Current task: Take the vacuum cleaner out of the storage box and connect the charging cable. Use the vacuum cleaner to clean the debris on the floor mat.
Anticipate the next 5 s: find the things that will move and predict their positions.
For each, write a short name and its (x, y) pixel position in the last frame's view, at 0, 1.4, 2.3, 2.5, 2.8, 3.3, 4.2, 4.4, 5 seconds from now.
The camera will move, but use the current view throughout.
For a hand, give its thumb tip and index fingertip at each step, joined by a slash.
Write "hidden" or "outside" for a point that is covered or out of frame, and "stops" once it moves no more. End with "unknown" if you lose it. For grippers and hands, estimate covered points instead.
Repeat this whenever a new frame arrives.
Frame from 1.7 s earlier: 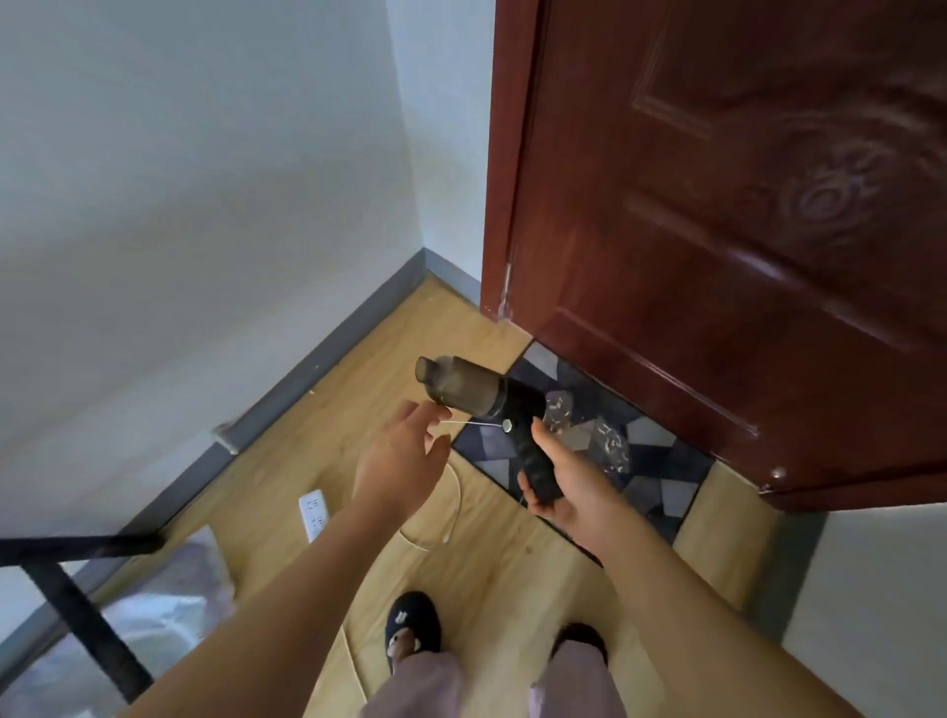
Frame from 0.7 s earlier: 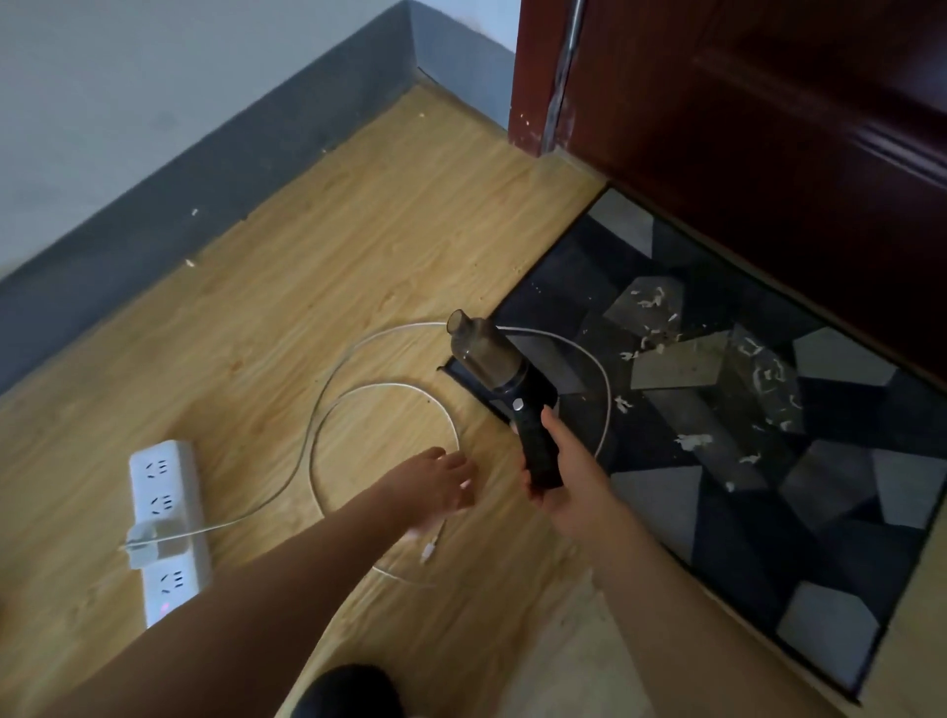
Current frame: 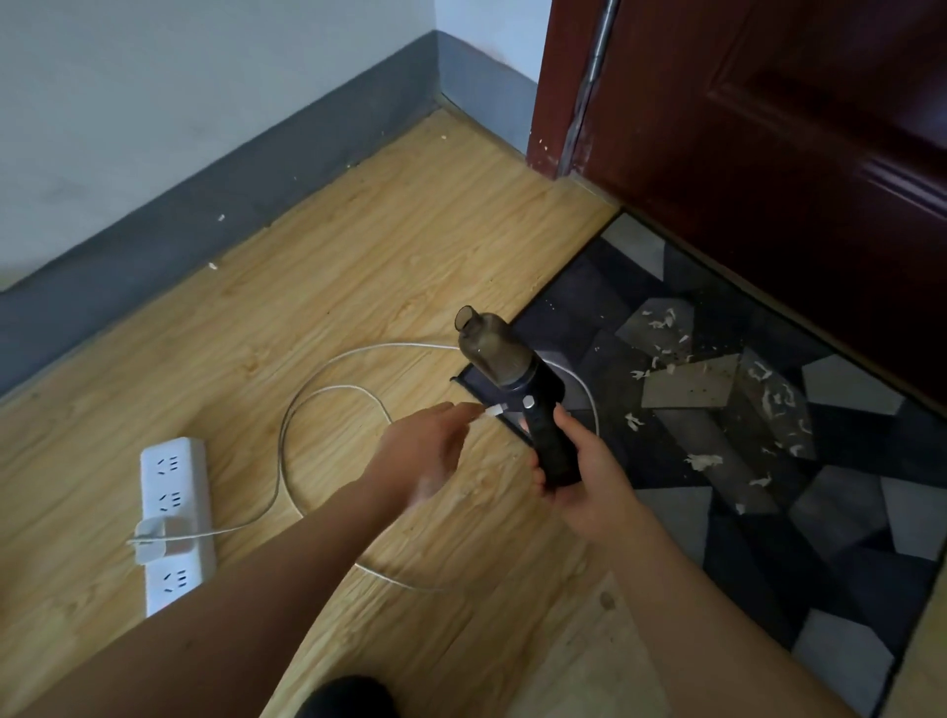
black handheld vacuum cleaner: (528, 382) (530, 376) (517, 365) (491, 362) (462, 359) (482, 327) (791, 359) (821, 375) (902, 433)
white charging cable: (291, 407) (284, 425) (260, 373) (218, 381) (169, 400) (165, 296) (816, 304) hidden (793, 480)
left hand: (466, 422)/(487, 399) (515, 408)/(503, 423) (320, 436)/(308, 402) (303, 459)/(310, 421) (233, 488)/(237, 443) (308, 371)/(317, 330) (638, 324)/(641, 334) (639, 324)/(627, 340) (690, 337)/(707, 314)
right hand: (545, 408)/(517, 427) (535, 406)/(528, 406) (507, 406)/(501, 413) (479, 410)/(478, 405) (454, 411)/(453, 403) (465, 390)/(467, 384) (740, 392)/(742, 395) (763, 411)/(754, 420) (815, 451)/(832, 462)

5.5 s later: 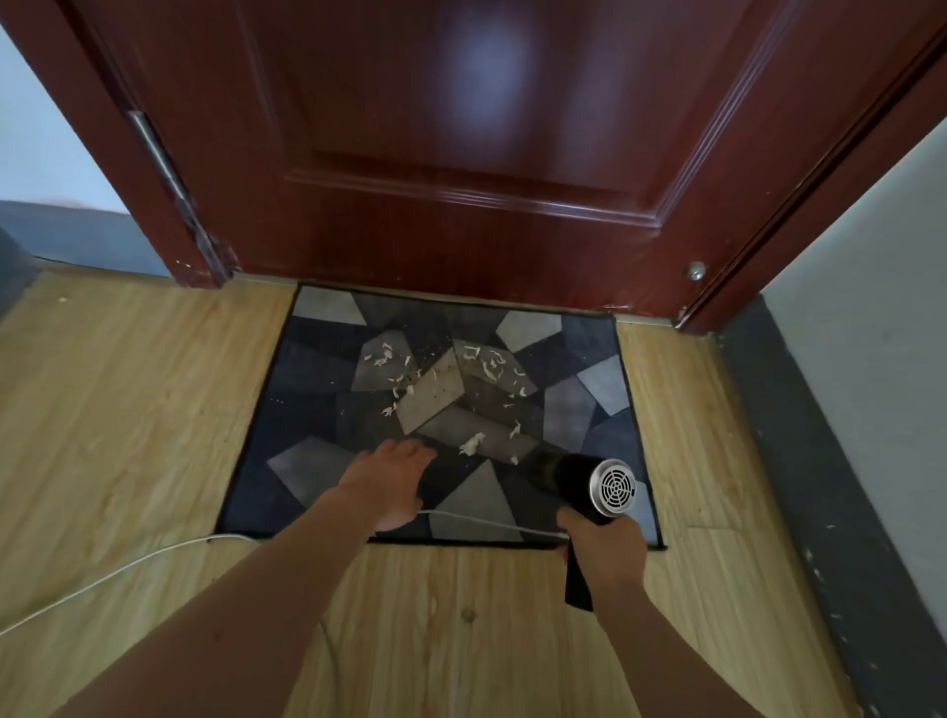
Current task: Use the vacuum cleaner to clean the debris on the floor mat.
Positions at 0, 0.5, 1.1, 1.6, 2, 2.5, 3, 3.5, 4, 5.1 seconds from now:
black handheld vacuum cleaner: (584, 483) (566, 477) (566, 472) (548, 465) (539, 451) (532, 444) (544, 452) (541, 449) (553, 462) (486, 441)
white charging cable: (229, 536) (235, 536) (227, 536) (226, 536) (217, 537) (208, 538) (214, 538) (207, 540) (215, 538) (180, 545)
left hand: (420, 493)/(435, 441) (434, 495)/(445, 442) (409, 519)/(426, 475) (389, 485)/(398, 446) (387, 484)/(399, 445) (386, 489)/(397, 450) (392, 495)/(405, 457) (387, 494)/(402, 456) (404, 492)/(417, 454) (362, 481)/(371, 439)
right hand: (549, 515)/(563, 522) (539, 517)/(548, 523) (543, 507)/(548, 516) (527, 502)/(530, 514) (516, 488)/(520, 491) (512, 485)/(515, 488) (517, 495)/(519, 496) (517, 489)/(521, 492) (533, 502)/(540, 507) (472, 478)/(479, 485)

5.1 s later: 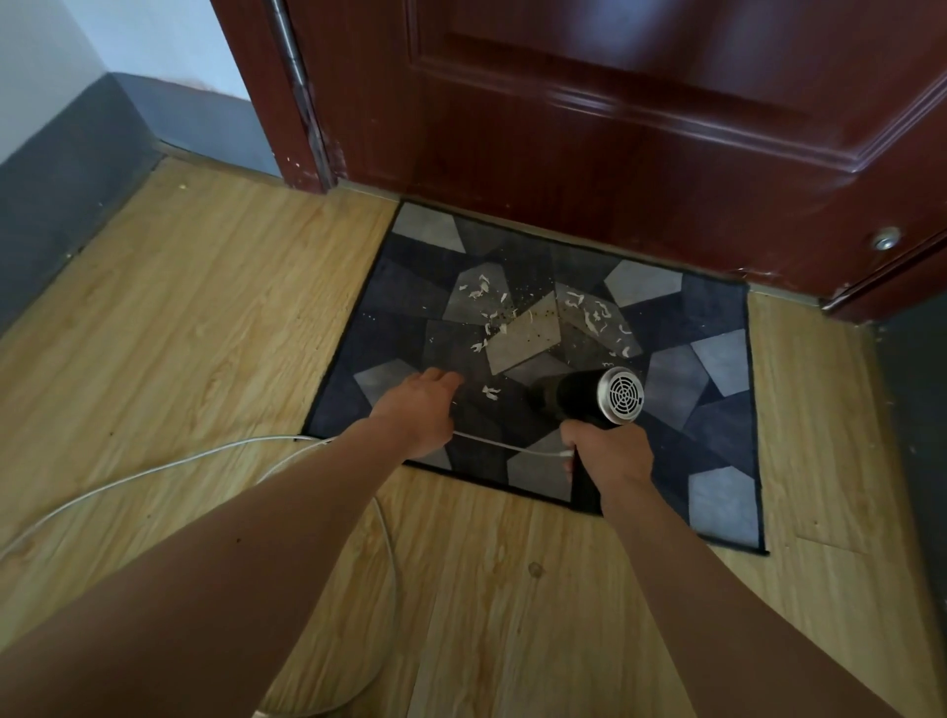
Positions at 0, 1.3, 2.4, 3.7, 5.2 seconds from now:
black handheld vacuum cleaner: (589, 397) (515, 392) (693, 395) (690, 376) (679, 360)
white charging cable: (274, 438) (255, 441) (310, 443) (494, 446) (484, 440)
left hand: (447, 413)/(460, 373) (419, 414)/(430, 379) (542, 406)/(550, 369) (555, 363)/(571, 326) (537, 360)/(552, 325)
right hand: (567, 433)/(573, 442) (495, 438)/(510, 436) (662, 433)/(678, 436) (672, 416)/(671, 427) (659, 397)/(674, 399)

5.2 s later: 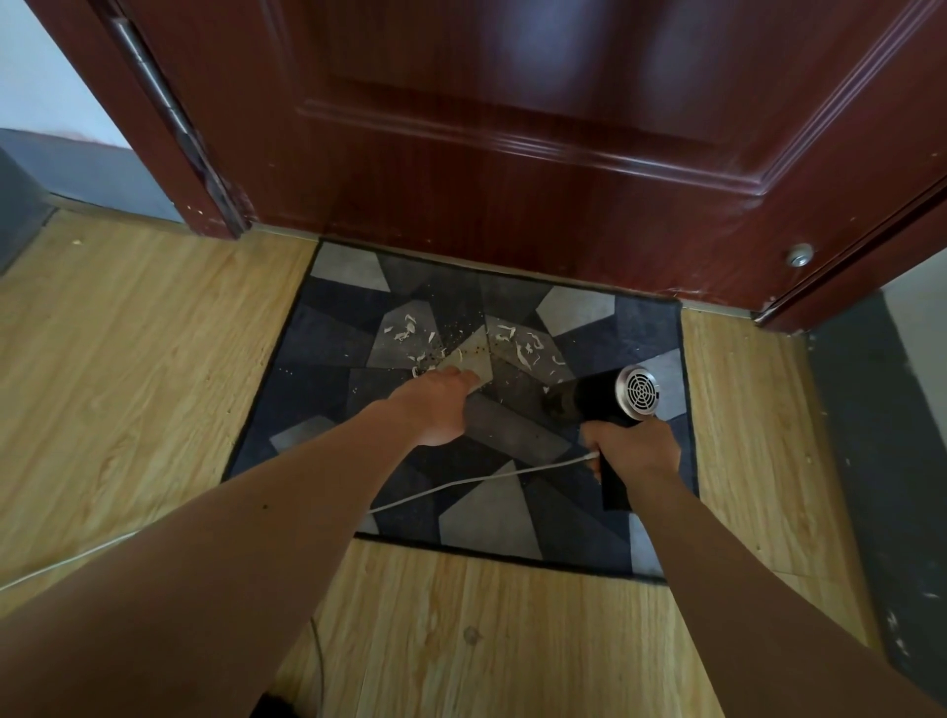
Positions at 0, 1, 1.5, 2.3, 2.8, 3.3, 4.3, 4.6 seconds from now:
black handheld vacuum cleaner: (605, 397) (583, 375) (569, 367) (555, 352) (546, 342) (535, 330) (507, 294) (506, 299)
white charging cable: (410, 499) (405, 485) (400, 476) (408, 461) (419, 449) (419, 441) (183, 505) (185, 506)
left hand: (459, 409)/(475, 368) (455, 410)/(468, 372) (450, 408)/(460, 374) (446, 405)/(459, 366) (450, 402)/(459, 367) (442, 401)/(453, 370) (432, 391)/(442, 360) (429, 385)/(440, 357)
right hand: (587, 438)/(604, 436) (563, 412)/(577, 409) (549, 404)/(563, 404) (538, 386)/(546, 392) (520, 373)/(537, 376) (513, 366)/(528, 362) (487, 328)/(500, 331) (491, 335)/(502, 338)

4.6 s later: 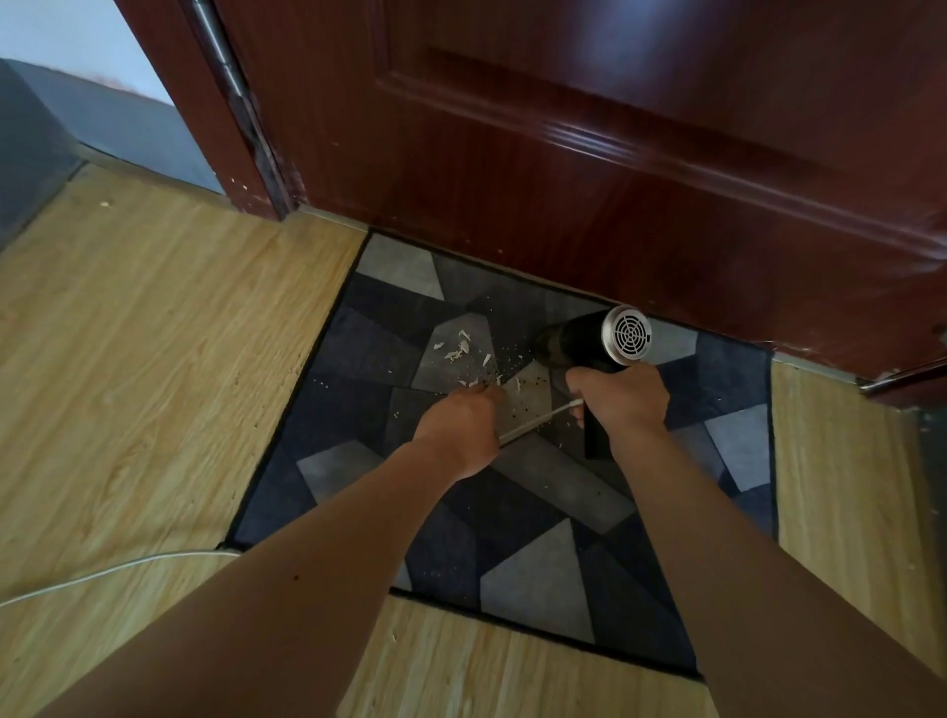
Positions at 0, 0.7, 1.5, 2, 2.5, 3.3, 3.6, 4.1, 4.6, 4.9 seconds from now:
black handheld vacuum cleaner: (592, 340) (598, 386) (607, 427) (612, 451) (591, 427) (567, 354) (556, 335) (540, 319) (541, 350) (536, 368)
white charging cable: (200, 552) (182, 560) (157, 569) (142, 578) (128, 577) (137, 566) (142, 561) (147, 558) (144, 560) (126, 568)
left hand: (486, 426)/(500, 391) (482, 428)/(498, 391) (492, 434)/(509, 386) (488, 437)/(508, 386) (475, 430)/(497, 385) (458, 421)/(464, 382) (451, 414)/(461, 376) (443, 413)/(457, 368) (441, 412)/(455, 373) (446, 413)/(454, 375)
right hand: (569, 381)/(579, 385) (580, 428)/(594, 426) (587, 467)/(597, 476) (589, 496)/(598, 504) (569, 472)/(579, 473) (549, 394)/(558, 401) (539, 374)/(548, 381) (527, 354)/(541, 359) (525, 396)/(535, 399) (519, 412)/(541, 397)

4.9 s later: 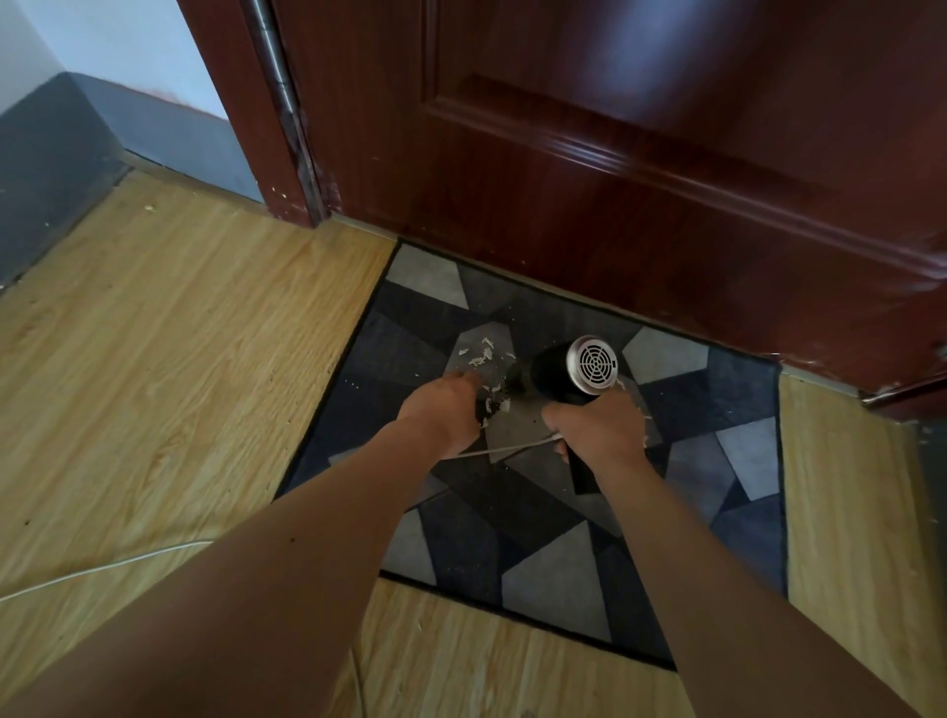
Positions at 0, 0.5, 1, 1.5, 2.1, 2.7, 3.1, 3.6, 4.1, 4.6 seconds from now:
black handheld vacuum cleaner: (561, 372) (558, 400) (554, 420) (553, 425) (541, 417) (552, 410) (556, 390) (560, 362) (557, 354) (543, 375)
white charging cable: (180, 546) (156, 558) (139, 564) (122, 569) (121, 569) (139, 561) (151, 557) (168, 549) (172, 547) (156, 554)
left hand: (471, 413)/(478, 378) (467, 412)/(477, 375) (468, 415)/(473, 376) (450, 416)/(457, 377) (431, 434)/(442, 405) (435, 427)/(448, 401) (443, 420)/(458, 386) (447, 412)/(462, 373) (445, 411)/(461, 368) (442, 405)/(455, 363)
right hand: (544, 412)/(566, 399) (539, 444)/(555, 441) (545, 471)/(553, 469) (536, 477)/(547, 469) (522, 470)/(530, 460) (530, 454)/(539, 457) (527, 427)/(537, 436) (531, 396)/(544, 403) (531, 390)/(548, 390) (527, 425)/(537, 426)

